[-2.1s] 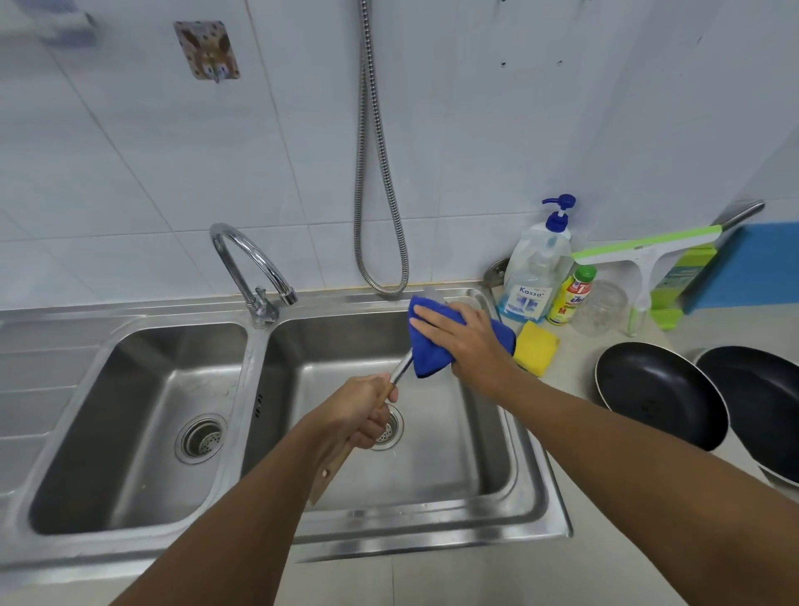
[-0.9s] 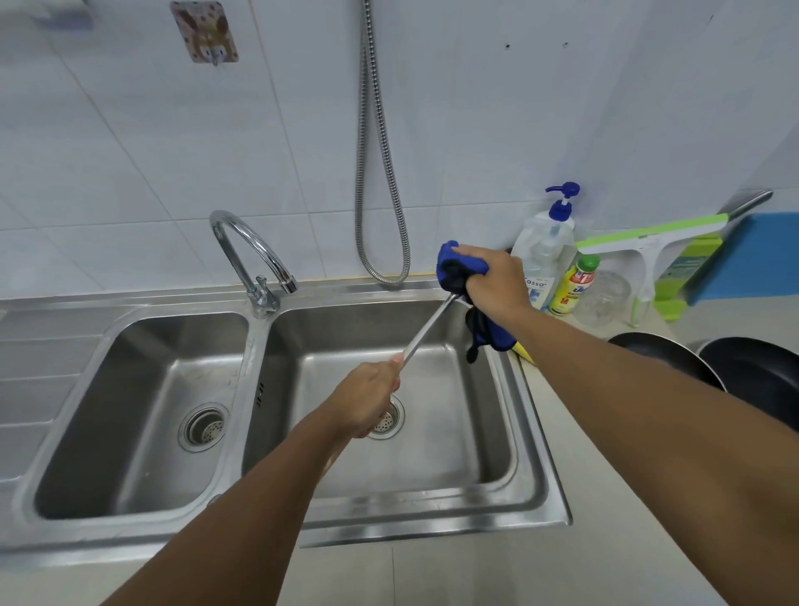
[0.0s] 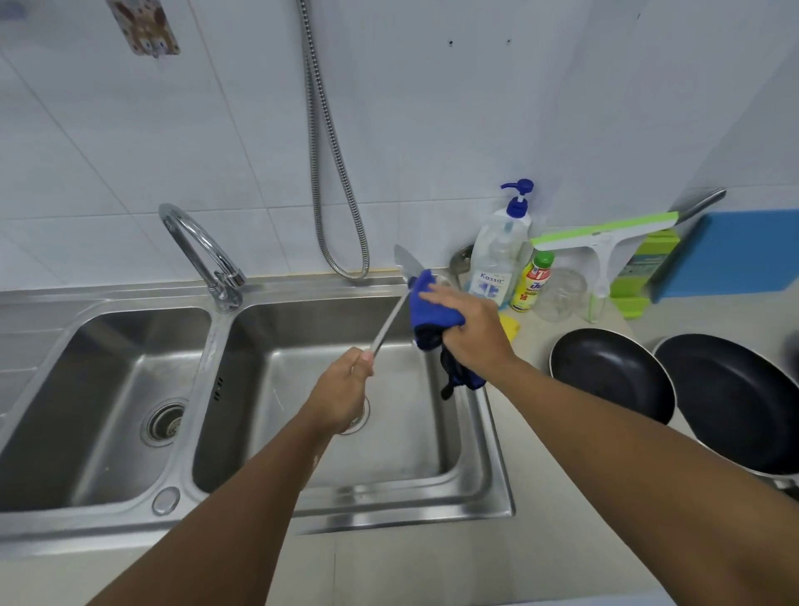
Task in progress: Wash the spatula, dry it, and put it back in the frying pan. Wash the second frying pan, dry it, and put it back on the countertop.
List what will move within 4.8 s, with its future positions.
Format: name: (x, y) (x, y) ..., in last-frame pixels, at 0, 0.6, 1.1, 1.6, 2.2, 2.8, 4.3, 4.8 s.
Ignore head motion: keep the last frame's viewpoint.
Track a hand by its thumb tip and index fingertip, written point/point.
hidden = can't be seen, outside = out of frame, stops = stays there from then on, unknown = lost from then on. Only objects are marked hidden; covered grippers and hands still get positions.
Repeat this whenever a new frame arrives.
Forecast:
metal spatula with wooden handle: (373, 350) (395, 382) (432, 397) (615, 413) outside outside outside outside
blue cloth: (441, 329) (512, 427) (529, 426) stops
left hand: (365, 349)/(366, 376) (393, 386)/(397, 393) (426, 403)/(435, 406) (614, 463)/(613, 471) outside outside outside (734, 431)/(684, 398)
right hand: (456, 332)/(427, 295) (492, 420)/(516, 386) (503, 343)/(503, 347) (667, 356)/(664, 358) outside outside outside (796, 457)/outside

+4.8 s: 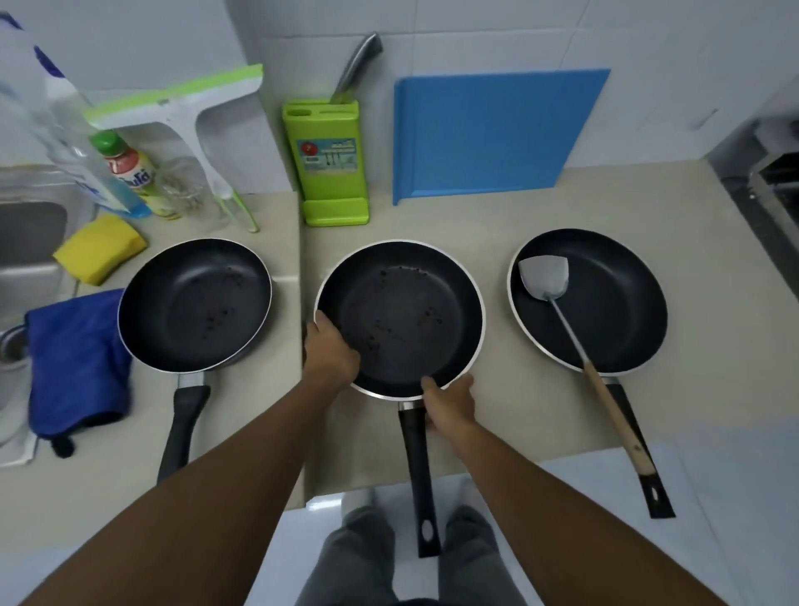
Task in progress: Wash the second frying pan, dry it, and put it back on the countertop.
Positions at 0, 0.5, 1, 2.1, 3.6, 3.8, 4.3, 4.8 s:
large black frying pan with white rim: (399, 320) (402, 323) (398, 311) outside outside outside outside outside
left hand: (347, 355)/(324, 318) (332, 359)/(326, 327) (300, 376)/(299, 344) outside outside outside outside outside
right hand: (426, 378)/(449, 379) (436, 383)/(432, 388) (448, 407)/(449, 397) outside outside outside outside outside

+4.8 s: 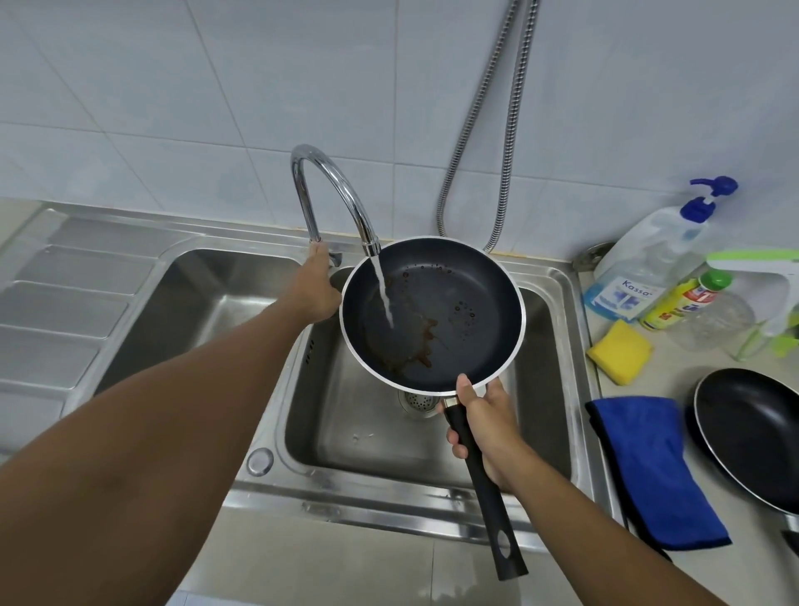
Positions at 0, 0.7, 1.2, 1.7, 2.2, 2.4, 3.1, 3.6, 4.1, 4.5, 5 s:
large black frying pan with white rim: (432, 316) (424, 312) (438, 318) (426, 327) (422, 330) (423, 334) (419, 334) (401, 331) (416, 322) (422, 324) (405, 308)
yellow sponge: (621, 352) (621, 352) (619, 341) (568, 304) (413, 240) (365, 234) (364, 254) (468, 279) (526, 317) (526, 317) (409, 318)
chrome faucet handle: (333, 257) (329, 256) (329, 256) (329, 256) (329, 256) (329, 256) (324, 254) (326, 240) stops
left hand: (334, 295)/(330, 254) (377, 370)/(389, 351) (379, 374)/(394, 355) (361, 371)/(365, 349) (347, 364)/(356, 344) (344, 360)/(356, 348) (343, 357)/(353, 347) (328, 357)/(338, 340) (349, 343)/(359, 341) (378, 364)/(388, 408) (368, 358)/(378, 399)
right hand: (459, 376)/(458, 375) (446, 368)/(447, 377) (584, 347)/(616, 342) (557, 324)/(580, 279) (415, 267)/(390, 232) (387, 259)/(356, 226) (368, 263)/(354, 235) (452, 293)/(464, 251) (492, 336)/(502, 321) (499, 330)/(505, 318) (409, 337)/(403, 305)

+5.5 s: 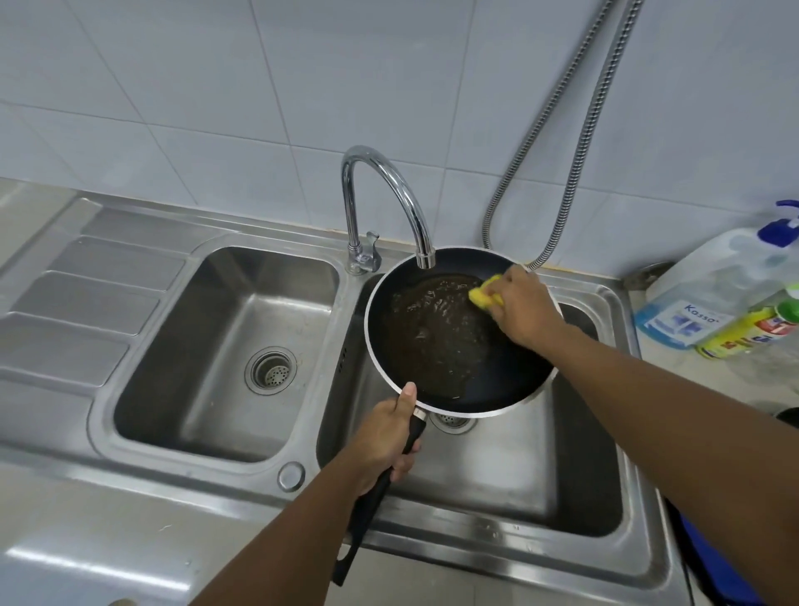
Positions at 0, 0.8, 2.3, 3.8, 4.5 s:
large black frying pan with white rim: (462, 331) (473, 337) (493, 344) stops
yellow sponge: (487, 295) (504, 310) (449, 308) (492, 336) (624, 320)
left hand: (411, 380)/(424, 422) (414, 382)/(424, 412) (436, 393)/(438, 410) (436, 395)/(436, 423) (444, 404)/(447, 431)
right hand: (489, 304)/(489, 291) (510, 326)/(503, 313) (436, 302)/(436, 294) (484, 321)/(496, 340) (612, 320)/(621, 309)

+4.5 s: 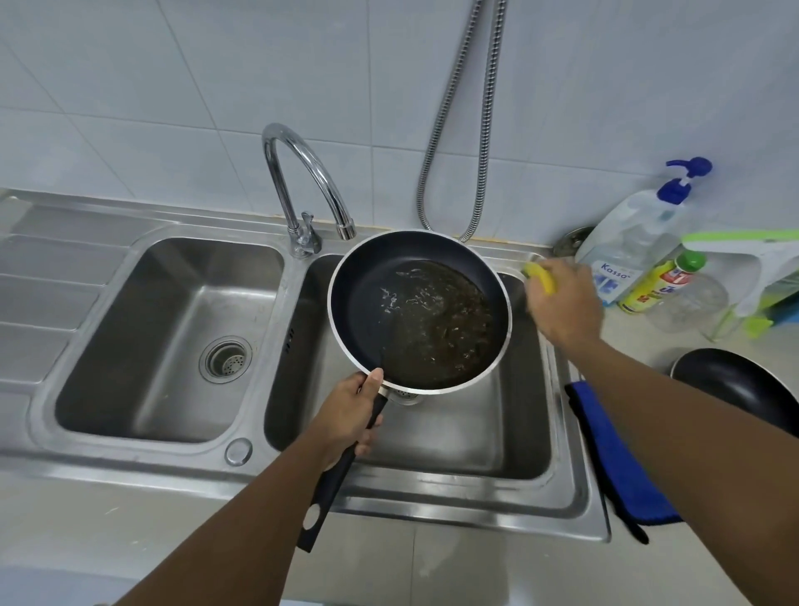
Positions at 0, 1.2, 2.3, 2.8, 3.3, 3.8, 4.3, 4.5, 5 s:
large black frying pan with white rim: (419, 311) (427, 303) (427, 296) (404, 291) (383, 295) (382, 282) (385, 272) (387, 272) (392, 283)
yellow sponge: (539, 277) (594, 329) stops
left hand: (378, 368)/(384, 393) (308, 319)/(321, 322) (294, 265)/(299, 237) (381, 343)/(397, 379) (370, 360)/(373, 385) (354, 348)/(357, 362) (362, 333)/(368, 347) (358, 328)/(365, 348) (361, 339)/(370, 349)
right hand: (531, 280)/(540, 269) (489, 343)/(486, 328) (500, 328)/(495, 308) (464, 330)/(468, 311) (443, 330)/(481, 305) (388, 297)/(422, 274) (383, 303)/(417, 279) (366, 329)/(385, 290) (389, 272)/(402, 244)

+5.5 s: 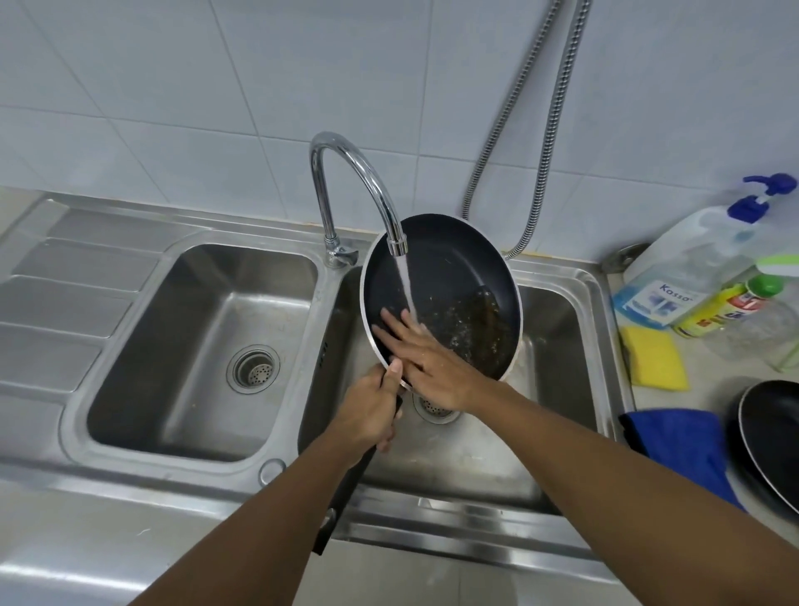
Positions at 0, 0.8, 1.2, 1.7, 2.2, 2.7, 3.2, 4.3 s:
blue cloth: (684, 451) (684, 451) (684, 451) (684, 451) (684, 451) (684, 451) (684, 451) outside
large black frying pan with white rim: (441, 306) (430, 300) (440, 303) (425, 338) (423, 344) (423, 324) (453, 330) (538, 349)
chrome faucet handle: (345, 255) (345, 255) (345, 255) (345, 255) (343, 239) stops
left hand: (397, 355)/(405, 374) (389, 351)/(401, 372) (395, 353)/(409, 372) (376, 380)/(392, 408) (372, 382)/(384, 403) (380, 364)/(386, 389) (411, 379)/(396, 391) (493, 412)/(494, 430)
right hand: (396, 358)/(375, 325) (454, 359)/(455, 334) (425, 327)/(425, 285) (405, 264)/(380, 242) (376, 250)/(332, 245) (470, 312)/(455, 280) (506, 397)/(494, 370) (648, 468)/(654, 419)

